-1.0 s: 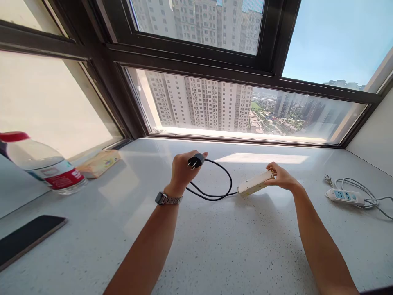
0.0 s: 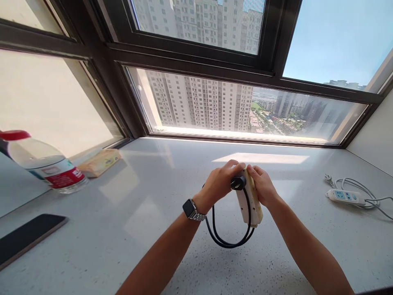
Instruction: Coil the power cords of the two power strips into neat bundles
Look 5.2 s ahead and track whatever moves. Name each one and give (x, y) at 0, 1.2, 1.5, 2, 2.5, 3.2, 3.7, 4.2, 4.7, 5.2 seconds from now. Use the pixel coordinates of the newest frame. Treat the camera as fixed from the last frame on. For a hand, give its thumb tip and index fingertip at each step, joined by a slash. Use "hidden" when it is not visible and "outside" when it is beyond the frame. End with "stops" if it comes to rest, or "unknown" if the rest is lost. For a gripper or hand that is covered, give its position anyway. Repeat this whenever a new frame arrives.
cream power strip with black cord: (249, 199) (250, 208) (248, 206) (247, 204) (248, 201) (249, 195) (247, 198) (248, 198) (263, 180) (262, 178)
left hand: (231, 177)/(247, 164) (231, 191)/(246, 175) (230, 193)/(245, 170) (237, 190)/(241, 172) (239, 193)/(240, 170) (238, 184)/(235, 170) (236, 186)/(238, 172) (234, 186)/(240, 170) (237, 168)/(239, 171) (237, 169)/(237, 171)
right hand: (248, 165)/(248, 174) (227, 199)/(231, 188) (230, 191)/(234, 185) (234, 185)/(234, 189) (236, 183)/(238, 188) (245, 175)/(244, 179) (233, 188)/(234, 173) (237, 185)/(237, 174) (260, 166)/(265, 165) (263, 164)/(268, 164)

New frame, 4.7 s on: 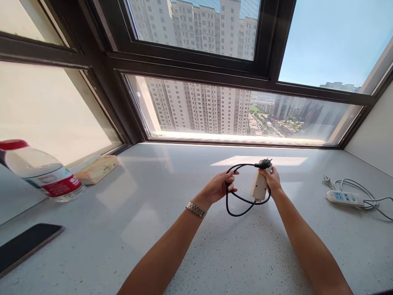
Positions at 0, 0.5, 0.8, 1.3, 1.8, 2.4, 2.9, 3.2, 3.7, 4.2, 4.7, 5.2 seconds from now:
cream power strip with black cord: (261, 183) (260, 181) (258, 180) (258, 181) (258, 182) (257, 186) (252, 192) (252, 194) (253, 197) (269, 189) (301, 178) (302, 182)
left hand: (235, 172)/(238, 174) (235, 173)/(235, 175) (234, 177)/(232, 181) (229, 177)/(229, 180) (231, 173)/(222, 179) (231, 172)/(219, 180) (229, 169)/(223, 183) (237, 172)/(226, 185) (245, 180)/(229, 191) (239, 179)/(236, 193) (236, 176)/(235, 191) (236, 176)/(236, 191)
right hand: (258, 169)/(263, 167) (261, 167)/(266, 167) (260, 166)/(265, 167) (260, 165)/(265, 166) (261, 165)/(267, 166) (258, 167)/(261, 168) (248, 173)/(252, 170) (251, 171)/(250, 171) (253, 169)/(251, 176) (274, 168)/(274, 173) (291, 174)/(286, 170) (282, 190)/(283, 179)

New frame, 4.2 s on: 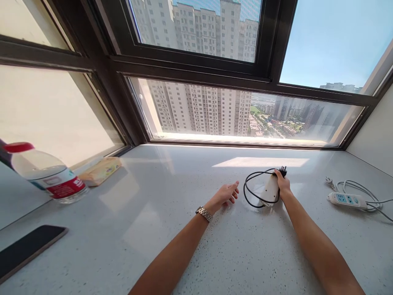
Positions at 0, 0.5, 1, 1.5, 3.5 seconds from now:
cream power strip with black cord: (271, 190) (304, 180) (305, 183) (300, 179) (308, 171)
right hand: (275, 169)/(276, 174) (293, 175)/(288, 171) (284, 192)/(285, 180) (291, 191)/(287, 183) unknown

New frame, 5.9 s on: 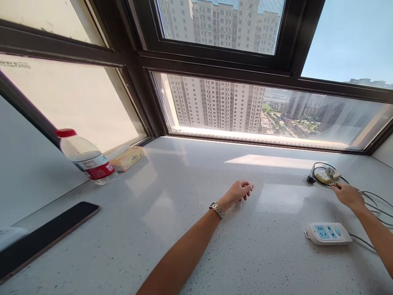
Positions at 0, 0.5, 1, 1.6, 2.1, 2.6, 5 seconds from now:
cream power strip with black cord: (327, 176) (327, 176) (328, 176) (293, 200) (290, 205) (288, 210) (313, 199)
white and blue power strip with gray cord: (329, 234) (329, 235) (329, 234) (322, 237) (317, 234) (316, 234) outside
left hand: (257, 186)/(252, 193) (256, 187)/(252, 193) (258, 186)/(252, 194) (268, 181)/(265, 173) (257, 180)/(265, 170) (243, 159)/(237, 169) (143, 141)/(112, 143)
right hand: (336, 184)/(335, 188) (316, 184)/(315, 180) (308, 185)/(308, 184) (287, 158)/(293, 164) (256, 166)/(262, 152) (237, 194)/(237, 197) (366, 213)/(368, 218)

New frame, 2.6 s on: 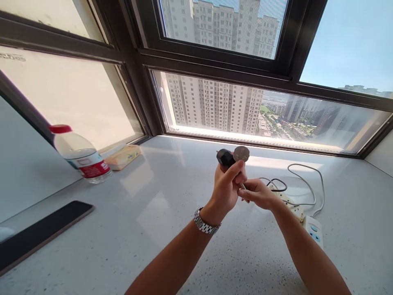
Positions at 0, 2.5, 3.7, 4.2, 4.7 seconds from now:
cream power strip with black cord: (290, 207) (311, 199) (330, 205) (330, 209) (382, 221)
white and blue power strip with gray cord: (313, 233) (385, 223) (390, 196) stops
left hand: (244, 159)/(237, 169) (144, 139)/(113, 141) (131, 140)/(109, 150) (137, 141)/(108, 148) (144, 134)/(113, 143)
right hand: (236, 194)/(236, 198) (358, 214)/(360, 219) (365, 190)/(373, 197) (302, 209)/(302, 205) unknown

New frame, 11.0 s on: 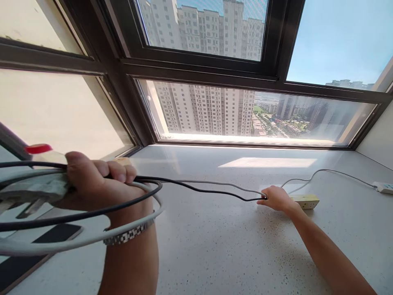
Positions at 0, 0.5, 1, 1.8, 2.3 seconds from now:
cream power strip with black cord: (303, 202) (271, 198) (283, 229) (278, 237) (278, 241)
left hand: (86, 150)/(94, 180) (150, 142)/(118, 156) (245, 186)/(231, 190) (283, 251)/(264, 226) (285, 243)/(260, 229)
right hand: (259, 202)/(267, 203) (264, 189)/(275, 206) (273, 222)/(299, 216) (273, 207)/(288, 228) (283, 217)/(302, 230)

